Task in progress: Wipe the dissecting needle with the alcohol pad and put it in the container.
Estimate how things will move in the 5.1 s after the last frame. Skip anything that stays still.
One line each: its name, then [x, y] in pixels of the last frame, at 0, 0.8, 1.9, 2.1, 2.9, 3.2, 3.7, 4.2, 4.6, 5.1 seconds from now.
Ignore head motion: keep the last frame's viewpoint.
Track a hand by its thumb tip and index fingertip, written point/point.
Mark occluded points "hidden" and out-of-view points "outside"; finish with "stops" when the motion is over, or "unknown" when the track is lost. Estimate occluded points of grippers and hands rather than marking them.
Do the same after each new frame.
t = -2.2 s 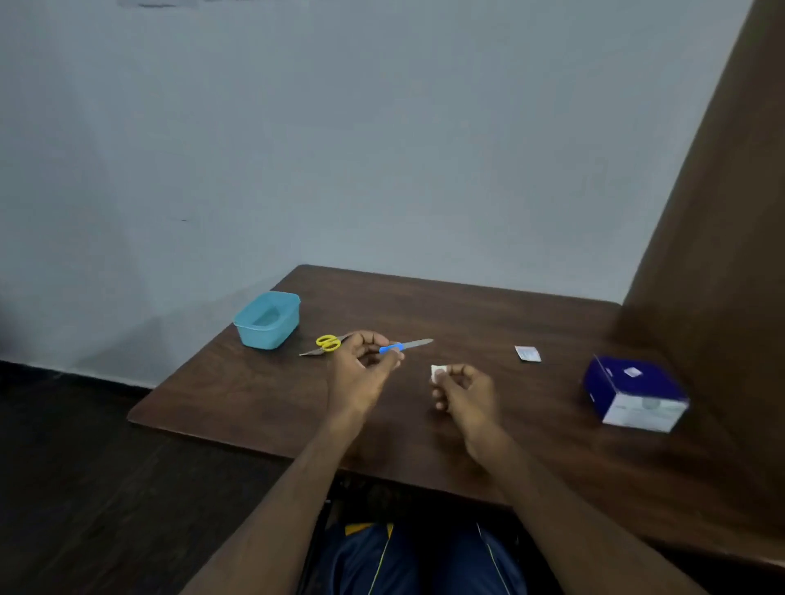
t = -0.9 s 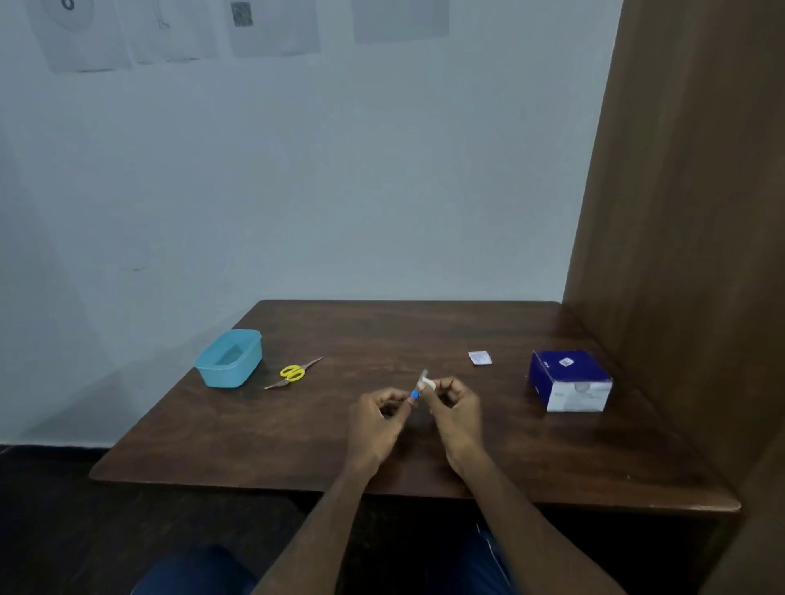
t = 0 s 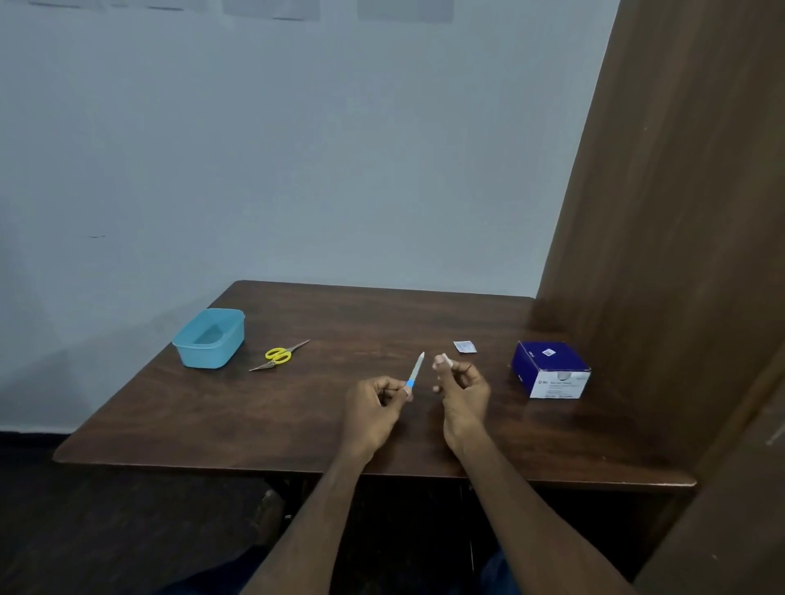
blue-handled metal dissecting needle: [412, 379] [416, 376] [410, 317] [415, 319] [416, 325] [416, 325] [415, 322] [418, 327] stops
white alcohol pad: [443, 361] [421, 369] [422, 318] [419, 317] [421, 325] [419, 324] [428, 319] stops
left hand: [406, 392]/[412, 394] [411, 388]/[414, 392] [407, 321]/[406, 325] [413, 324]/[412, 328] [412, 330]/[409, 334] [412, 329]/[409, 334] [412, 327]/[410, 330] [415, 330]/[412, 334] stops
right hand: [434, 361]/[442, 369] [412, 371]/[425, 382] [420, 318]/[425, 312] [423, 320]/[424, 317] [426, 329]/[423, 326] [423, 329]/[422, 328] [435, 324]/[434, 321] [431, 323]/[429, 322] [436, 320]/[433, 316] [437, 320]/[434, 316]

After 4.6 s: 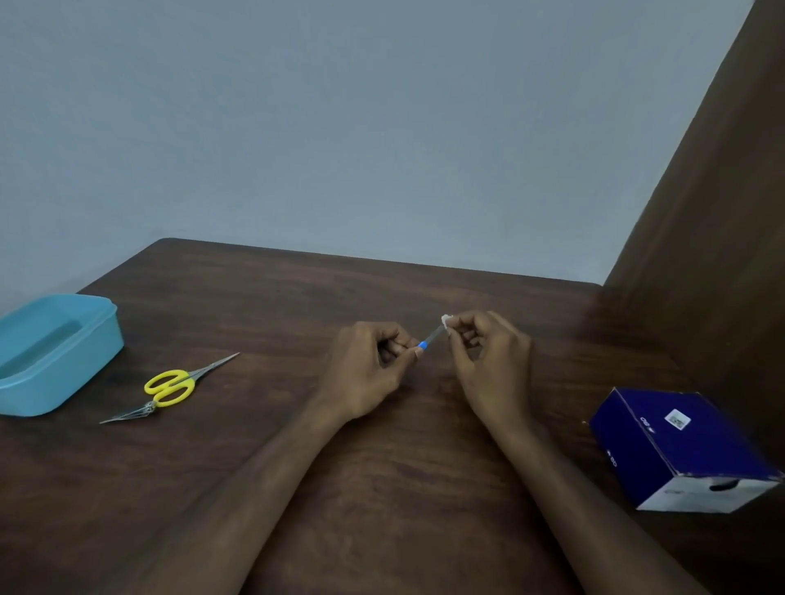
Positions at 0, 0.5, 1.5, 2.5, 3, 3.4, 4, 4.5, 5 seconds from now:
white alcohol pad: [446, 321] [450, 324] [446, 331] [445, 328] [431, 330] [420, 334] [427, 344] [429, 338] [430, 334]
right hand: [456, 330]/[453, 324] [459, 332]/[454, 326] [452, 340]/[449, 339] [451, 334]/[453, 339] [439, 338]/[439, 347] [431, 343]/[429, 345] [437, 356]/[435, 354] [443, 350]/[434, 340] [443, 344]/[432, 327]

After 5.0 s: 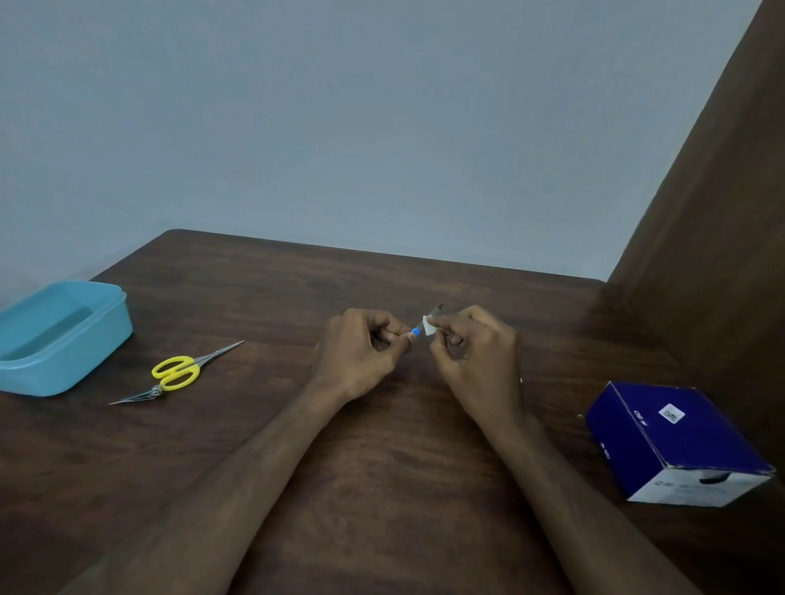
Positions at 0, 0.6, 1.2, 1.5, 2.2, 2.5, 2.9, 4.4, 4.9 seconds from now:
white alcohol pad: [428, 325] [429, 333] [441, 318] [441, 331] [438, 318] [437, 312] [435, 316] [430, 328] [432, 313]
right hand: [441, 335]/[430, 318] [440, 341]/[431, 327] [451, 328]/[443, 312] [448, 336]/[440, 323] [449, 330]/[439, 311] [453, 324]/[444, 303] [450, 327]/[441, 310] [445, 332]/[436, 323] [448, 322]/[438, 307]

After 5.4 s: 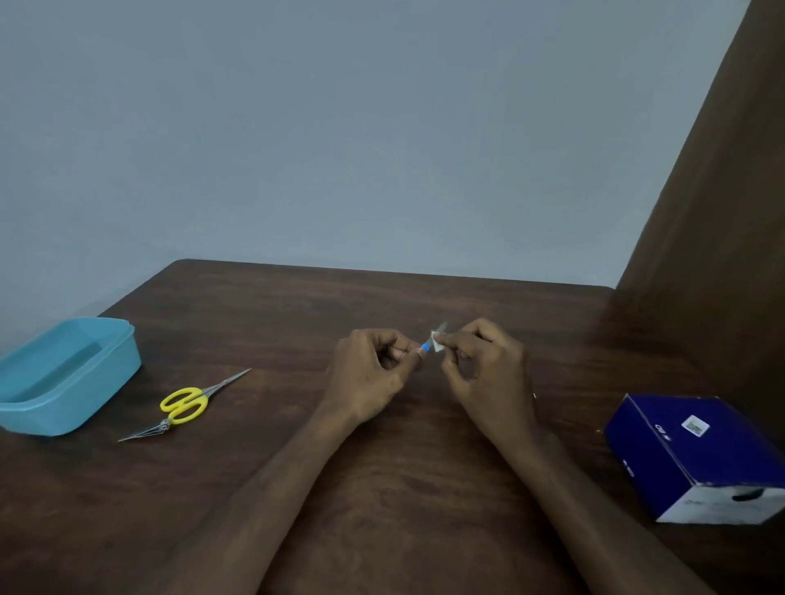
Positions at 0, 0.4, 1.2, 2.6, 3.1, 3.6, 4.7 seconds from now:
white alcohol pad: [437, 341] [431, 348] [435, 341] [448, 319] [442, 327] [440, 337] [438, 356]
right hand: [453, 352]/[441, 336] [446, 354]/[433, 344] [448, 352]/[439, 339] [456, 325]/[453, 315] [460, 334]/[451, 322] [455, 346]/[444, 331] [453, 359]/[441, 350]

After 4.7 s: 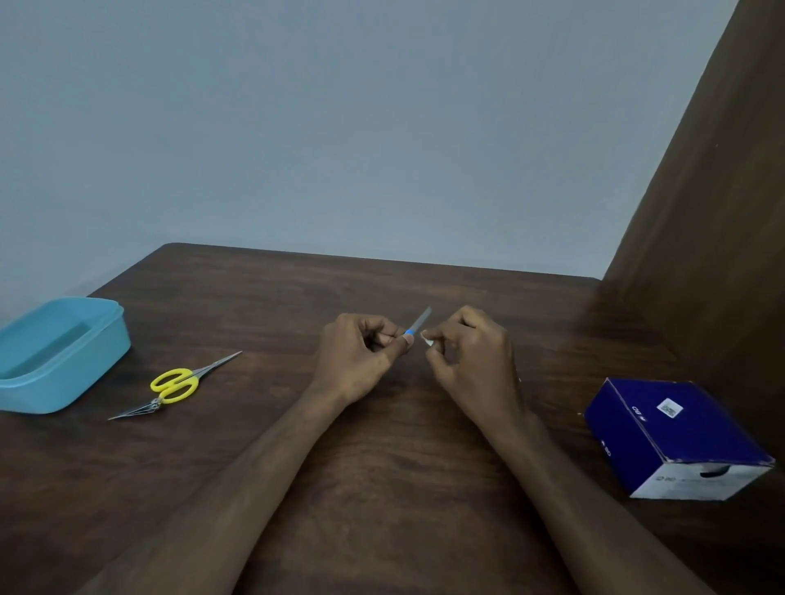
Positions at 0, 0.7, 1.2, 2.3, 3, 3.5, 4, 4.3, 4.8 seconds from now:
blue-handled metal dissecting needle: [411, 330] [413, 325] [415, 329] [415, 330] [418, 335] [421, 330] [421, 321] [429, 321] [424, 326]
white alcohol pad: [427, 340] [435, 341] [433, 324] [449, 320] [427, 328] [465, 301] [445, 318] [435, 327] [436, 315]
left hand: [409, 335]/[399, 351] [409, 331]/[400, 345] [412, 337]/[400, 350] [412, 335]/[402, 349] [413, 341]/[398, 355] [413, 335]/[402, 347] [413, 331]/[414, 325] [419, 326]/[417, 322] [416, 330]/[402, 338]
right hand: [442, 343]/[429, 334] [445, 341]/[435, 332] [447, 332]/[437, 319] [459, 323]/[452, 313] [443, 335]/[431, 323] [476, 312]/[471, 289] [449, 322]/[442, 326] [442, 318]/[429, 328] [441, 317]/[432, 322]

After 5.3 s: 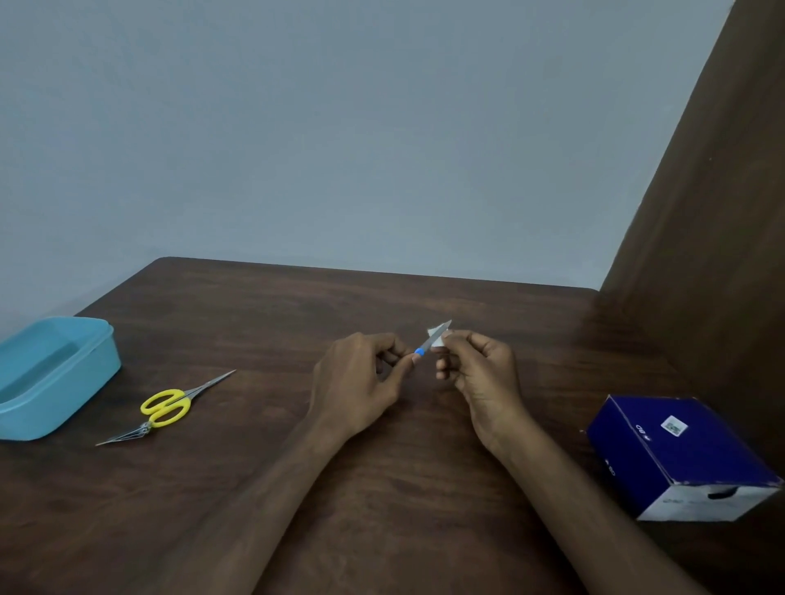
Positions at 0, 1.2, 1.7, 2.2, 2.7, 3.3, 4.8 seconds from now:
blue-handled metal dissecting needle: [424, 347] [427, 350] [424, 351] [428, 354] [411, 329] [426, 341] [404, 347]
white alcohol pad: [438, 335] [448, 334] [452, 325] [453, 327] [451, 328] [432, 336] [424, 355]
left hand: [413, 354]/[403, 362] [418, 355]/[413, 370] [416, 356]/[411, 370] [418, 360]/[412, 371] [405, 336]/[406, 348] [418, 348]/[417, 359] [394, 341]/[387, 320]
right hand: [445, 338]/[437, 343] [459, 330]/[449, 332] [464, 339]/[453, 326] [448, 329]/[442, 331] [451, 338]/[445, 331] [432, 340]/[428, 338] [409, 355]/[408, 362]

